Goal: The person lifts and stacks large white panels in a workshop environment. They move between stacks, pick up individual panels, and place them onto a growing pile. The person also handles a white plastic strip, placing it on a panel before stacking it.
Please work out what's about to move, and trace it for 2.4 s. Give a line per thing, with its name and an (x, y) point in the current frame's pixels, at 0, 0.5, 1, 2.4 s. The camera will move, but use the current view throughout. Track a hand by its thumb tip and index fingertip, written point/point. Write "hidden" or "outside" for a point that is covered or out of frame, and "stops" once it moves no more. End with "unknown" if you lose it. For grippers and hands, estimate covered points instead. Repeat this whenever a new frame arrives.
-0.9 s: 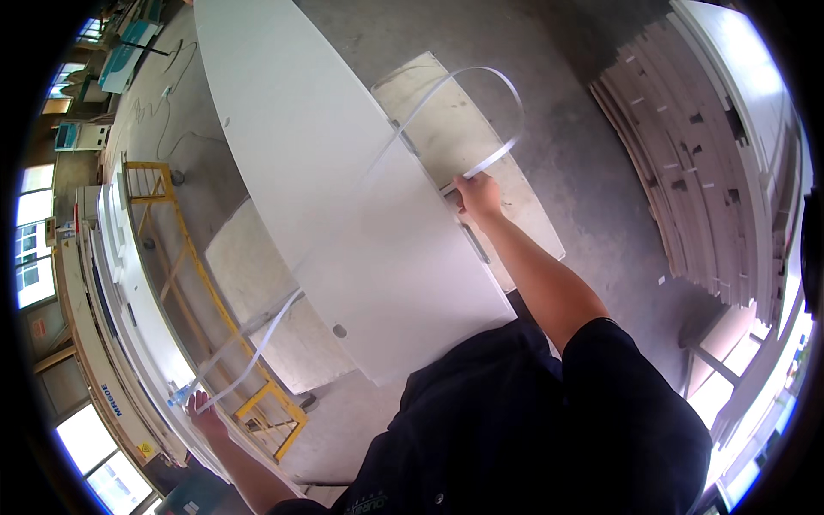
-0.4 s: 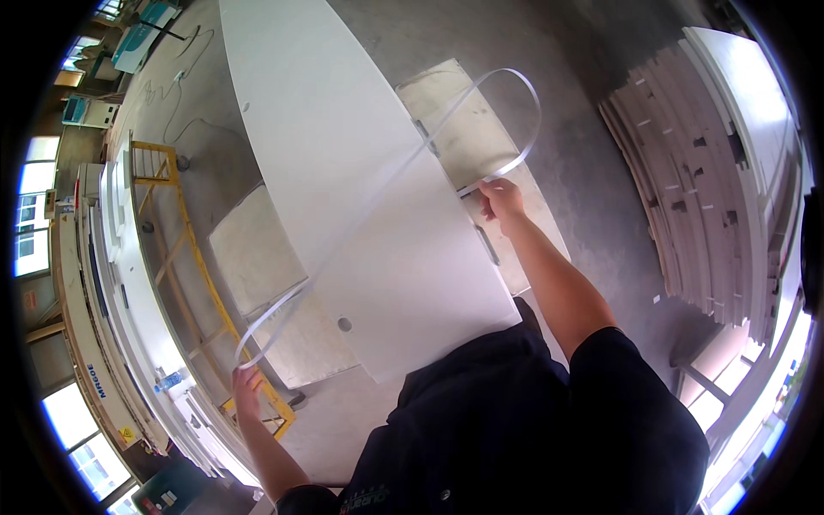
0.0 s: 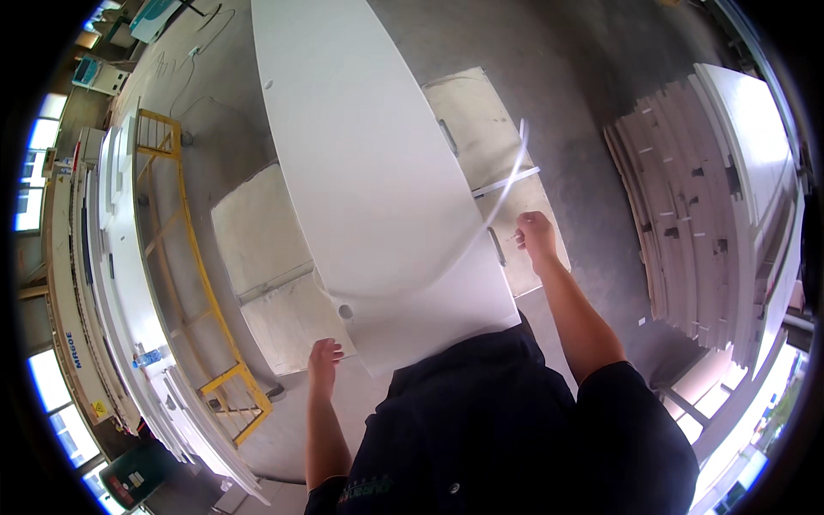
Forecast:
left hand: (330, 343)/(333, 341) (371, 332)/(345, 323) stops
right hand: (519, 219)/(520, 221) (504, 267)/(516, 253) (495, 276)/(511, 257) (495, 275)/(512, 257)

